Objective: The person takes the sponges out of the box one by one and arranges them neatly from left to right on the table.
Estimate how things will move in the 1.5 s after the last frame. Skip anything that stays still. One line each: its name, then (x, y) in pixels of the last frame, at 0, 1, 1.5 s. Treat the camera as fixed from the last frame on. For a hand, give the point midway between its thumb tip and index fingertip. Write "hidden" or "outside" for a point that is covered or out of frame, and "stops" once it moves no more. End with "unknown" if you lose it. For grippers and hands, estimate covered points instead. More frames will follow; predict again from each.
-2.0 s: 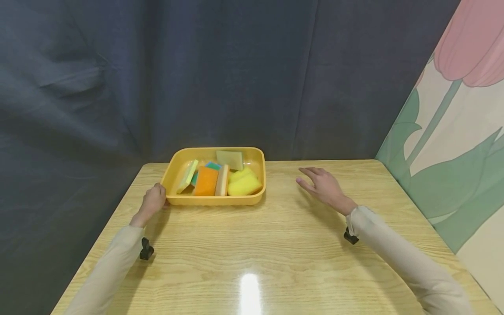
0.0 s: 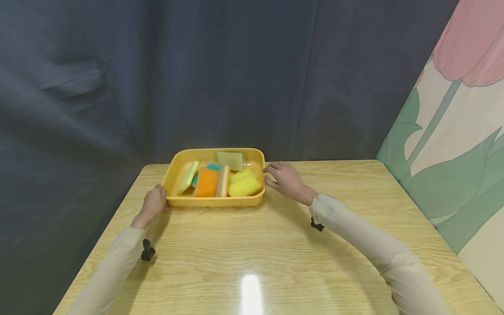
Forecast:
right hand: (270, 175) (253, 180) (248, 179)

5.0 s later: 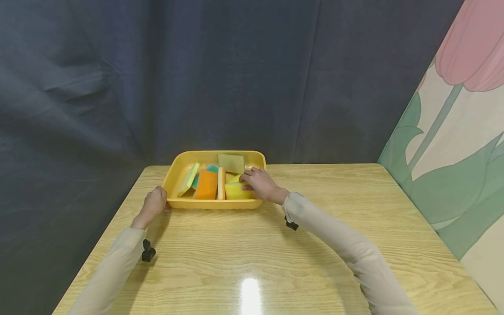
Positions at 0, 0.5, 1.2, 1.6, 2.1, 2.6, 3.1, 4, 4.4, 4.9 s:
yellow sponge: (239, 191) (240, 187) (243, 181) (244, 176) (246, 171) (251, 166) (258, 162) (270, 160) (275, 162) (280, 163)
right hand: (246, 186) (247, 181) (252, 175) (255, 171) (259, 167) (265, 162) (272, 157) (284, 159) (289, 161) (294, 162)

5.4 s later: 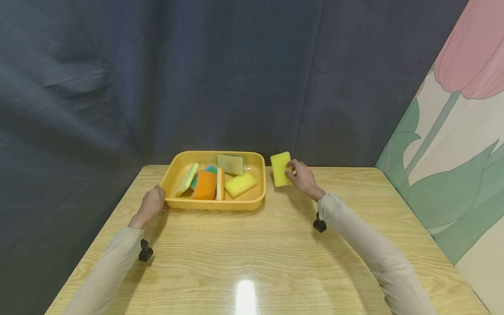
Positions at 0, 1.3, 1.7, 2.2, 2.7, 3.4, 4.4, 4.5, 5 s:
yellow sponge: (281, 169) (277, 173) (274, 173) stops
right hand: (293, 169) (286, 178) (285, 176) (286, 176) (286, 177) (283, 180) (285, 180) (285, 180) (284, 175)

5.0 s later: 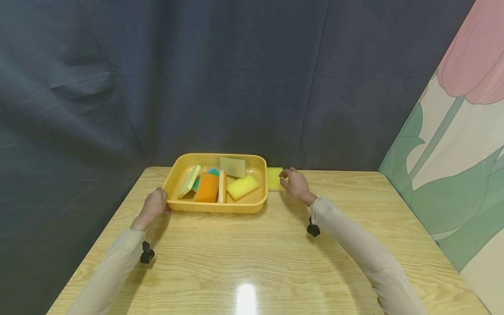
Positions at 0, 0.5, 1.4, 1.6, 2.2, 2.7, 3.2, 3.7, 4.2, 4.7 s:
right hand: (286, 178) (280, 175) (258, 184) (253, 187) (241, 192) (232, 195) (228, 195) stops

